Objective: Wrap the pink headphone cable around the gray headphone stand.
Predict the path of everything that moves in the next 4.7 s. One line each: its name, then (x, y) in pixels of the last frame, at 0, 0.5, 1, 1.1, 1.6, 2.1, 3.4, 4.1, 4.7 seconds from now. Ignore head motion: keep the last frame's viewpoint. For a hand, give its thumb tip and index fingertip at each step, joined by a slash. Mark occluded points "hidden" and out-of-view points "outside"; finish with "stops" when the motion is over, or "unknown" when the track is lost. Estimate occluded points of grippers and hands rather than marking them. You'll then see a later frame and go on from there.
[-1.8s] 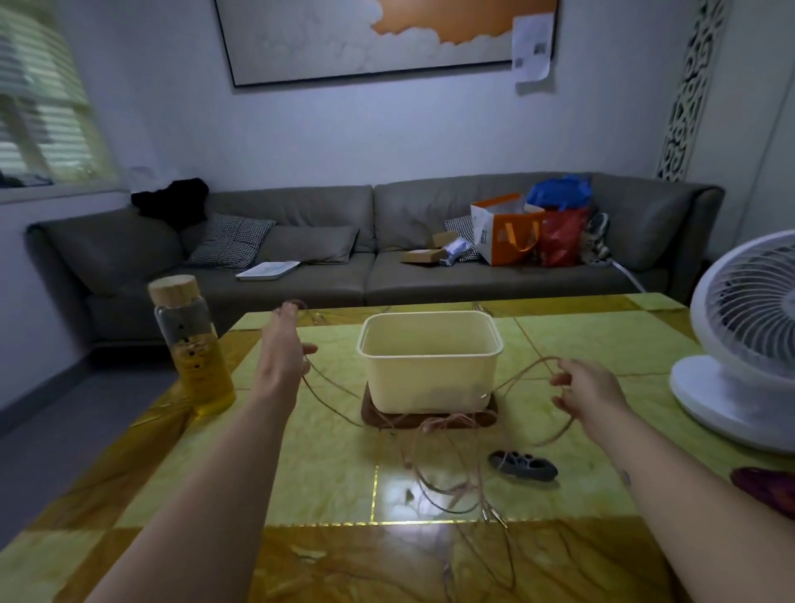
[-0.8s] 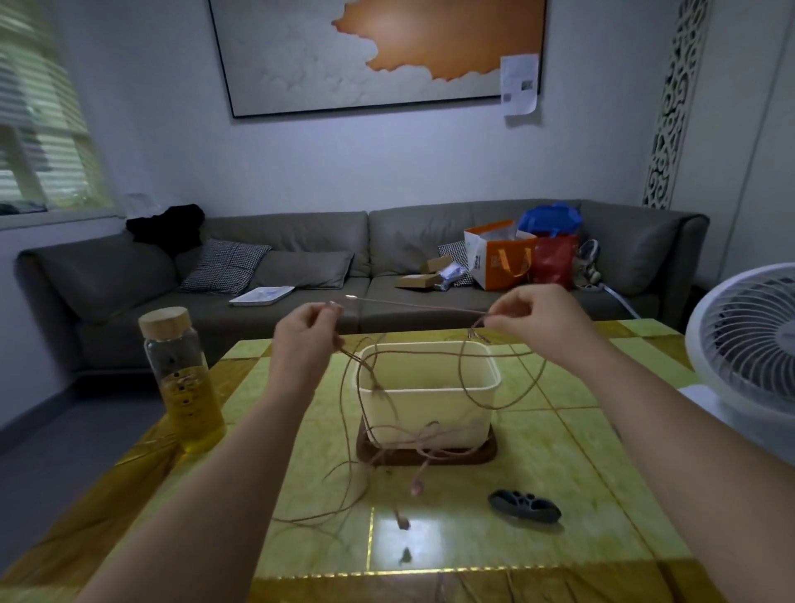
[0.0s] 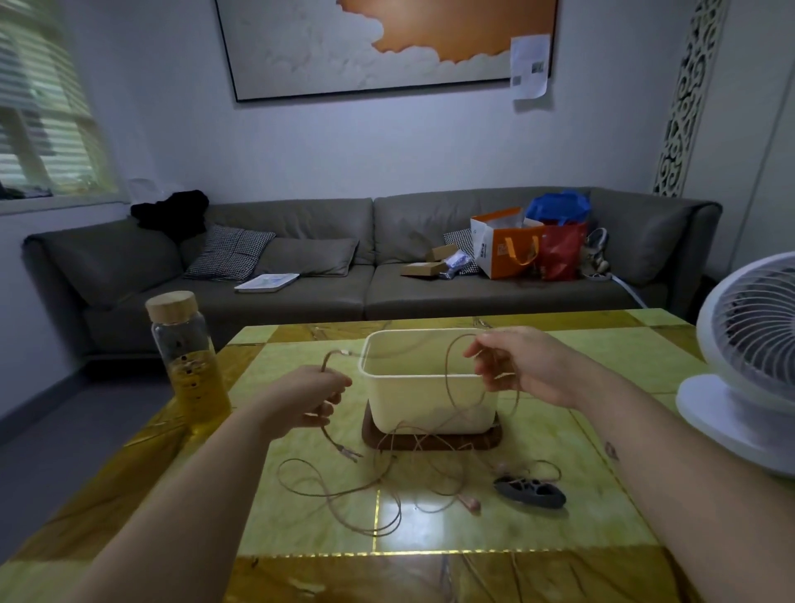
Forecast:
pink headphone cable: (397, 454) (391, 472) (399, 476) (401, 475) (381, 468) (386, 456) (376, 453) (377, 455) (400, 445)
left hand: (349, 384)/(350, 392) (345, 384)/(360, 365) (441, 390)/(452, 402) (423, 370)/(434, 387) (269, 283)/(281, 286) (308, 378)/(312, 393) (246, 325)/(269, 316) (193, 381)/(211, 372) (392, 339)/(404, 349)
right hand: (476, 336)/(462, 358) (425, 300)/(409, 328) (378, 308)/(368, 326) (394, 315)/(386, 319) (485, 402)/(478, 418) (506, 318)/(476, 355) (480, 384)/(478, 392) (470, 260)/(456, 307) (400, 332)/(375, 321)

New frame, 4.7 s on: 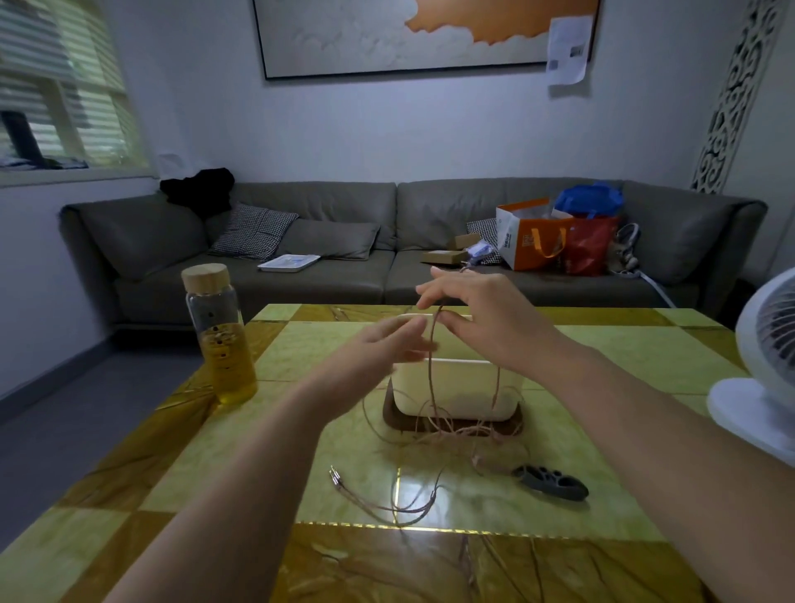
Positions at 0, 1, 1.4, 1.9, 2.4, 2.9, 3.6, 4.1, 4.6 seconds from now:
pink headphone cable: (432, 423) (417, 460) (459, 429) (466, 426) (459, 443) (446, 450) (431, 415) (433, 466) (447, 453)
left hand: (430, 317)/(439, 329) (298, 331)/(300, 331) (472, 348)/(472, 339) (437, 413)/(449, 399) (470, 387)/(481, 404) (395, 296)/(423, 299) (255, 321)/(276, 304) (306, 377)/(320, 352) (457, 350)/(464, 339)
right hand: (436, 312)/(412, 300) (526, 318)/(511, 354) (461, 271)/(449, 309) (532, 211)/(501, 239) (508, 195)/(467, 221) (448, 387)/(440, 387) (543, 349)/(537, 358) (531, 321)/(516, 374) (462, 292)/(445, 291)

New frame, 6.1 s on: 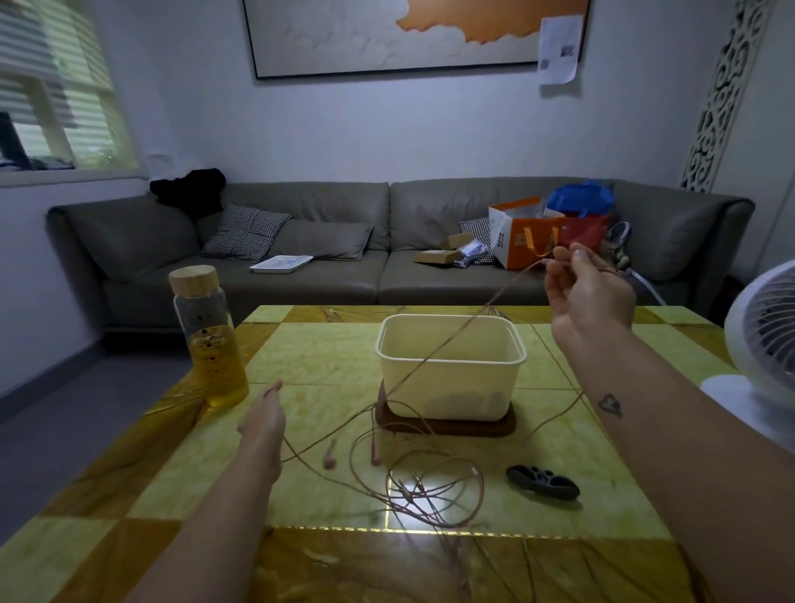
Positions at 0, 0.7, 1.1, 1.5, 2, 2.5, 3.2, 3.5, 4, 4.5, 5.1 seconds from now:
pink headphone cable: (410, 460) (417, 464) (415, 471) (417, 474) (414, 484) (430, 476) (437, 488) (438, 484) (453, 491) (475, 496) (480, 500)
gray headphone stand: (543, 482) (543, 482) (543, 482) (543, 482) (543, 482) (559, 509) (459, 421) (429, 401) (422, 434) (455, 448) (492, 463)
left hand: (270, 384)/(276, 382) (427, 397)/(406, 344) (363, 381)/(373, 389) (317, 368)/(335, 385) (380, 398)/(382, 406) (407, 351)/(428, 352) (452, 408)/(465, 446) (414, 374)/(442, 406) (410, 402)/(447, 434) (437, 432)/(462, 440) (482, 454)/(489, 454)
right hand: (572, 250)/(565, 244) (459, 262)/(449, 253) (537, 227)/(528, 224) (480, 283)/(461, 282) (502, 418)/(499, 421) (537, 507)/(540, 487) (454, 407)/(454, 400) (453, 385)/(432, 406) (478, 391)/(475, 404) (485, 424)/(488, 432) (473, 437)/(480, 442)

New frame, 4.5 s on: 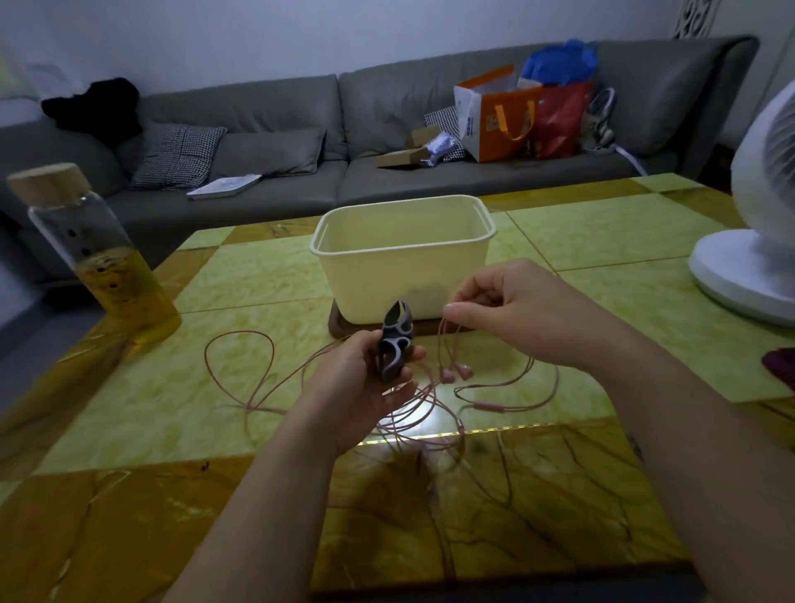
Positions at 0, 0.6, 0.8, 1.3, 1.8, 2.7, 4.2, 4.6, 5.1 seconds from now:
pink headphone cable: (429, 395) (437, 399) (436, 404) (424, 403) (424, 401) (421, 403) (406, 397) stops
gray headphone stand: (395, 341) (436, 348) (437, 350) (429, 347) (438, 348) (434, 351) (390, 323) (387, 316) (382, 310)
left hand: (384, 330)/(416, 335) (434, 345)/(446, 345) (434, 342)/(443, 331) (416, 319)/(434, 327) (446, 355)/(451, 331) (449, 352)/(448, 334) (388, 323)/(398, 313) (405, 326)/(396, 317) (396, 316)/(401, 312)
right hand: (437, 307)/(442, 318) (424, 327)/(433, 332) (427, 315)/(435, 321) (420, 315)/(426, 323) (426, 286)/(429, 293) (437, 269)/(441, 279) (399, 344)/(406, 334) (408, 338)/(406, 326) (411, 323)/(413, 311)

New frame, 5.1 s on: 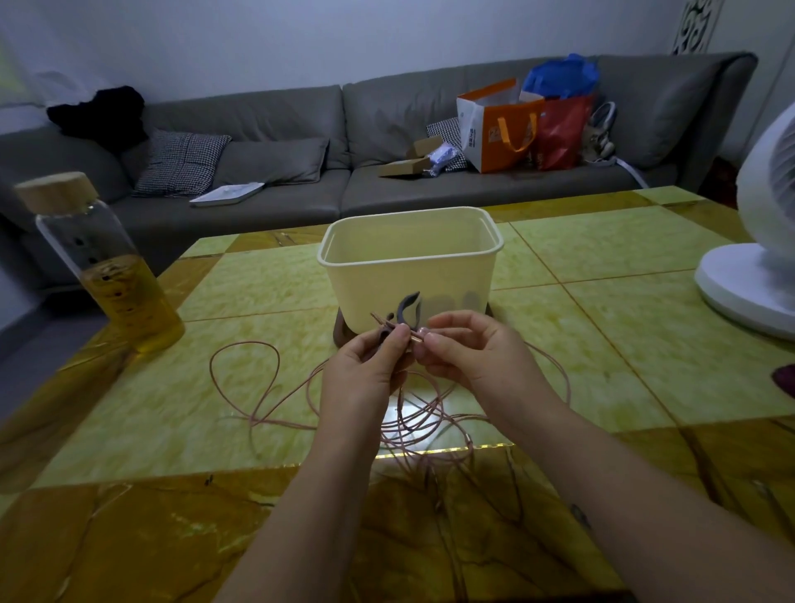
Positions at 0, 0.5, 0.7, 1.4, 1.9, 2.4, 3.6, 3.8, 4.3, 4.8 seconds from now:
pink headphone cable: (414, 410) (413, 412) (416, 412) (415, 416) (421, 421) (438, 436) (427, 422) (415, 419) stops
gray headphone stand: (397, 326) (400, 325) (404, 325) (412, 336) (436, 373) (460, 405) (449, 363) (414, 330) (400, 319) (407, 337)
left hand: (406, 329)/(411, 326) (413, 330)/(413, 327) (420, 331)/(415, 325) (426, 342)/(426, 331) (443, 388)/(451, 372) (464, 430)/(450, 405) (452, 383)/(440, 346) (415, 341)/(420, 320) (398, 321)/(401, 316) (410, 335)/(416, 328)
right hand: (422, 337)/(424, 325) (420, 344)/(422, 330) (424, 347)/(429, 332) (426, 360)/(442, 337) (457, 301)/(459, 304) (443, 361)/(463, 378) (423, 362)/(416, 371) (444, 314)/(427, 337) (407, 352)/(415, 327) (421, 354)/(420, 322)

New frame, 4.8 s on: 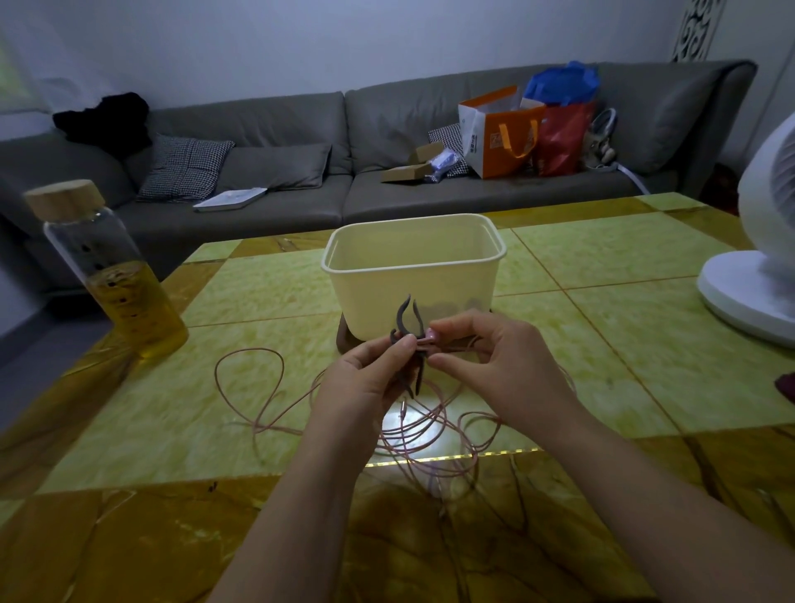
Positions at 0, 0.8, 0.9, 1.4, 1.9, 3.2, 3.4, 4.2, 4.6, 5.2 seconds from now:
pink headphone cable: (420, 423) (418, 421) (417, 421) (405, 425) (440, 436) (416, 425) (420, 424) (435, 427) (413, 424) (438, 432)
gray headphone stand: (411, 344) (412, 345) (410, 344) (373, 342) (463, 390) (382, 349) (400, 354) (459, 351) (375, 340) (472, 386)
left hand: (414, 343)/(420, 335) (410, 349)/(419, 336) (409, 344)/(420, 328) (377, 333)/(392, 323) (471, 393)/(463, 379) (388, 339)/(398, 329) (404, 348)/(413, 338) (458, 359)/(465, 330) (377, 332)/(387, 321) (466, 385)/(471, 374)
right hand: (425, 361)/(424, 330) (441, 349)/(433, 307) (447, 335)/(432, 320) (413, 383)/(397, 380) (461, 336)/(487, 348) (420, 384)/(403, 382) (416, 377)/(405, 385) (453, 330)/(451, 359) (417, 369)/(395, 365) (478, 316)/(499, 334)

